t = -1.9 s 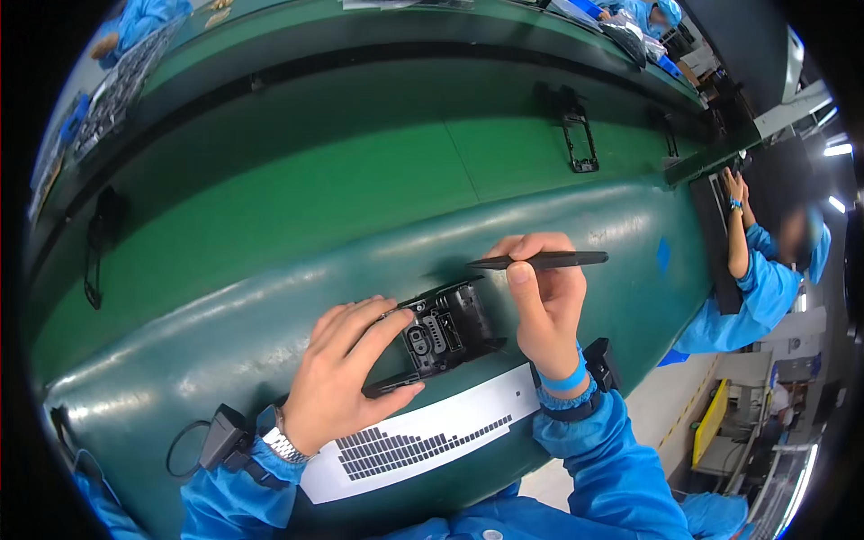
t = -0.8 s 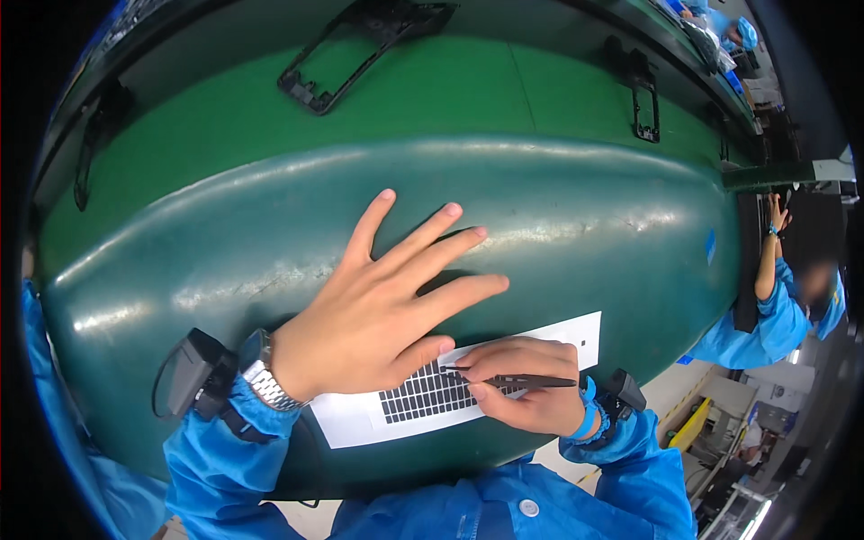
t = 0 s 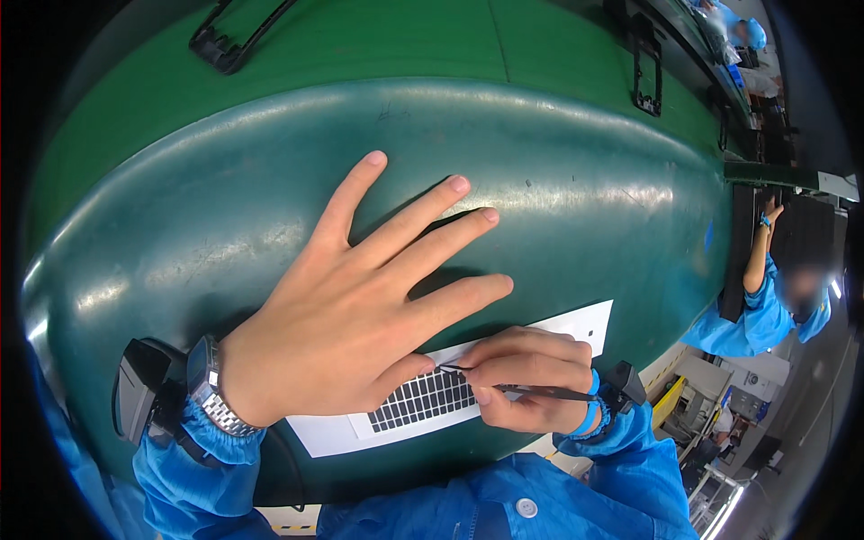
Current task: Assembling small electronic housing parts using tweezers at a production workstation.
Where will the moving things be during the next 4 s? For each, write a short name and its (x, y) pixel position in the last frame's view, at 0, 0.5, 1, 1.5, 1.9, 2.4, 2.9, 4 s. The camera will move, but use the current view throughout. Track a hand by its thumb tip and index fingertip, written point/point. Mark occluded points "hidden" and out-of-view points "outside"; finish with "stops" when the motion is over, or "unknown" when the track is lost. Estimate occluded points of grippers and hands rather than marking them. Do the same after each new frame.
black tweezers: (524, 387) (535, 375) (553, 367) (700, 195) (701, 191) (571, 269) (570, 282) (558, 314)
black phone housing frame: (647, 65) (647, 65) (647, 65) (647, 65) (538, 40) (419, 289) (440, 304) (438, 305)
left hand: (414, 364)/(490, 299) (417, 366)/(492, 296) (405, 365)/(489, 287) (569, 64)/(533, 1) (518, 19)/(512, 3) (384, 279)/(392, 240) (408, 358)/(421, 241) (406, 357)/(420, 252)
right hand: (471, 389)/(472, 376) (482, 383)/(484, 375) (499, 382)/(495, 367) (690, 177)/(691, 166) (698, 171)/(695, 162) (499, 282)/(499, 257) (500, 280)/(507, 264) (479, 289)/(487, 272)

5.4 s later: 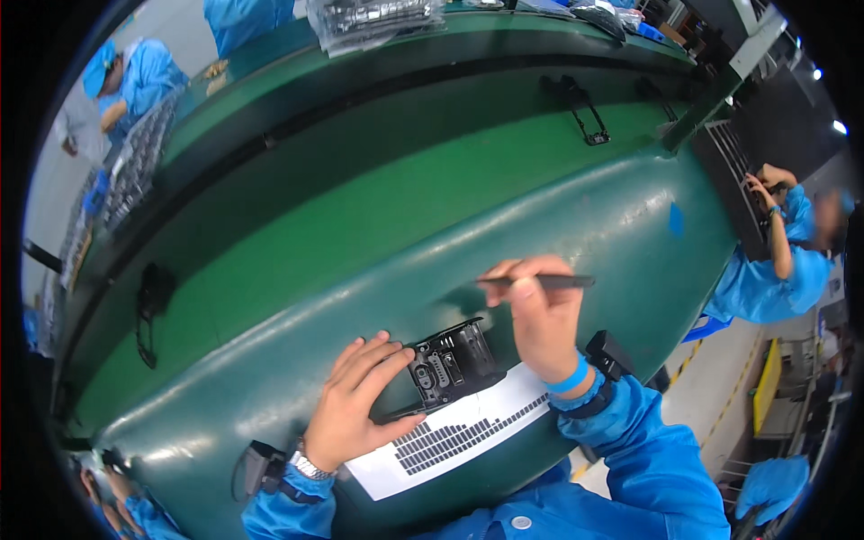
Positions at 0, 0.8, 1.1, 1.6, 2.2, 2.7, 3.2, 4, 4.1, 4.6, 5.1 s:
black tweezers: (537, 281) (554, 233) (557, 238) (598, 223) (621, 223) (474, 314) (478, 329) (483, 342) (485, 343) (486, 341) (531, 280)
black phone housing frame: (435, 371) (307, 208) stops
black phone housing frame: (585, 111) (585, 111) (585, 111) (585, 111) (484, 199) (411, 386) (416, 380) (434, 385) (435, 385) (445, 385) (431, 372)
left hand: (419, 416)/(407, 352) (381, 330)/(368, 273) (432, 286)/(428, 260) (538, 141)/(519, 142) (397, 218)/(392, 202) (367, 375)/(369, 357) (439, 413)/(404, 345) (435, 417)/(417, 364) (435, 418)/(417, 364) (440, 421)/(417, 367) (430, 421)/(404, 353)
right hand: (513, 286)/(511, 271) (542, 226)/(534, 217) (540, 230)/(535, 224) (591, 209)/(584, 201) (613, 205)/(604, 198) (442, 338)/(435, 326) (447, 346)/(444, 331) (441, 365)/(442, 347) (440, 366)/(442, 348) (444, 363)/(442, 346) (503, 285)/(504, 269)

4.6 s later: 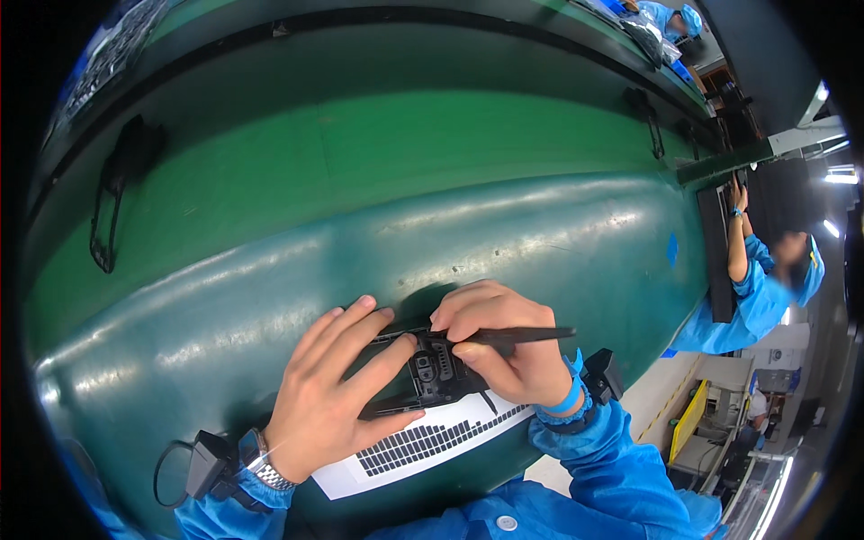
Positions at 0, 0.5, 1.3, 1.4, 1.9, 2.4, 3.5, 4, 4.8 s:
black tweezers: (506, 335) (570, 275) (524, 248) (525, 265) (496, 428) (494, 440) (501, 429) (571, 267) (546, 262)
black phone housing frame: (423, 369) (454, 372) (188, 181) stops
left hand: (416, 414)/(402, 347) (401, 410)/(390, 328) (384, 371)/(395, 315) (390, 382)/(412, 334) (402, 416)/(432, 354) (401, 420)/(426, 356) (398, 421)/(422, 355) (405, 418)/(419, 354) (400, 418)/(400, 352)
right hand: (447, 352)/(451, 331) (542, 273)/(544, 254) (494, 247)/(480, 233) (490, 271)/(483, 251) (458, 438)/(452, 420) (456, 440)/(452, 427) (461, 438)/(458, 428) (527, 267)/(530, 245) (509, 259)/(506, 243)

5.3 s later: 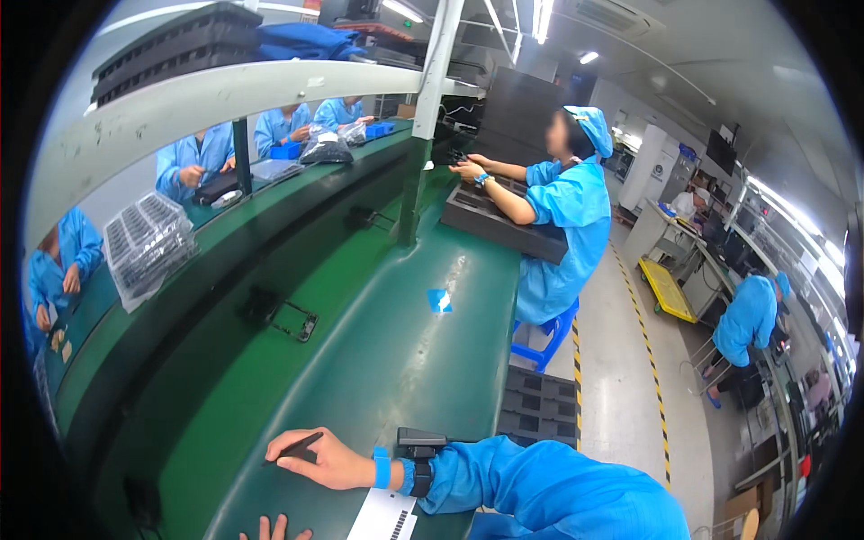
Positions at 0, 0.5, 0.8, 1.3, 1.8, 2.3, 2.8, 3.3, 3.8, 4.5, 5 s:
black tweezers: (297, 447) (314, 430) (299, 414) (304, 416) (296, 423) (295, 418) (298, 422) (297, 425) (299, 425) stops
left hand: outside outside outside outside outside outside outside outside outside outside (182, 450)/(201, 476)
right hand: (282, 462)/(272, 457) (293, 443)/(287, 441) (280, 429)/(270, 421) (290, 429)/(282, 424) (278, 436)/(269, 429) (279, 434)/(269, 426) (279, 436)/(271, 428) (281, 437)/(271, 428) (283, 438)/(275, 428) (288, 443)/(278, 436) (286, 441)/(278, 436)

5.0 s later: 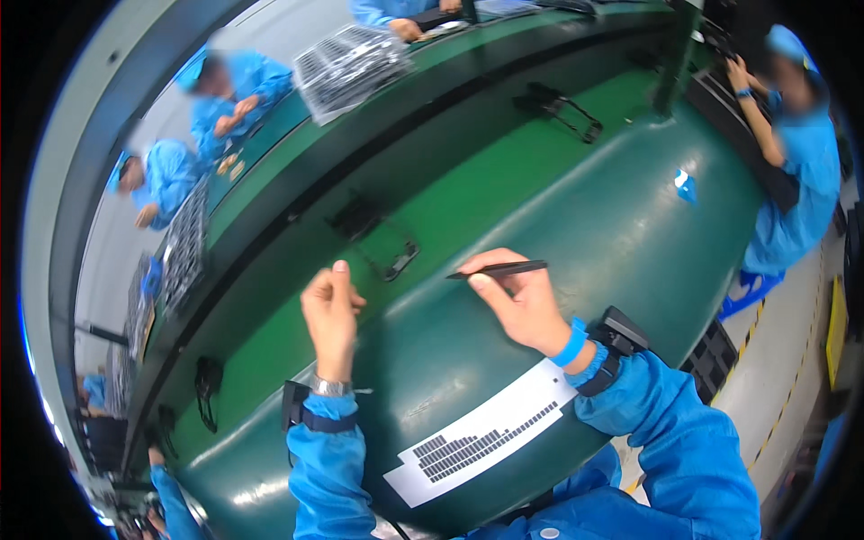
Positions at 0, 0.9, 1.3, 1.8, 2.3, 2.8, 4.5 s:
black tweezers: (499, 269) (470, 329) (472, 345) (473, 354) (476, 354) (475, 357) (502, 277)
black phone housing frame: (374, 236) (415, 386) (424, 391) (426, 391) (427, 389) (426, 390) (439, 380)
left hand: (341, 261)/(352, 291) (414, 376)/(419, 362) (454, 421)/(420, 366) (455, 421)/(421, 371) stops
right hand: (473, 276)/(466, 268) (446, 350)/(440, 336) (452, 362)/(444, 351) (448, 369)/(447, 357) (451, 372)/(444, 362) (451, 369)/(444, 363) (483, 290)/(478, 277)

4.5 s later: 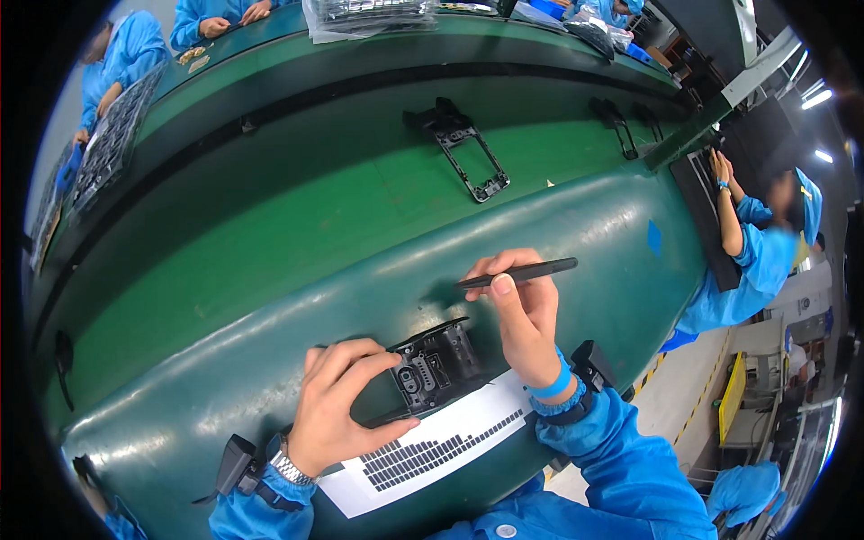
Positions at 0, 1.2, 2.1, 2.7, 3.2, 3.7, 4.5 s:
black tweezers: (518, 273) (521, 242) (452, 439) (456, 440) (455, 442) (508, 397) (475, 306)
black phone housing frame: (416, 375) (142, 278) stops
black phone housing frame: (466, 151) (412, 163) (411, 363) (403, 366) (403, 366) (412, 360) (422, 367)
left hand: (409, 425)/(393, 363) (385, 168)/(367, 173) (387, 412)/(380, 341) (386, 442)/(376, 353) (386, 444)/(375, 354) (398, 425)/(375, 342) (422, 407)/(393, 337)
right hand: (494, 281)/(488, 265) (509, 231)/(499, 233) (424, 452)/(417, 434) (431, 448)/(424, 434) (430, 448)/(426, 441) (471, 407)/(468, 391) (437, 326)/(433, 312)

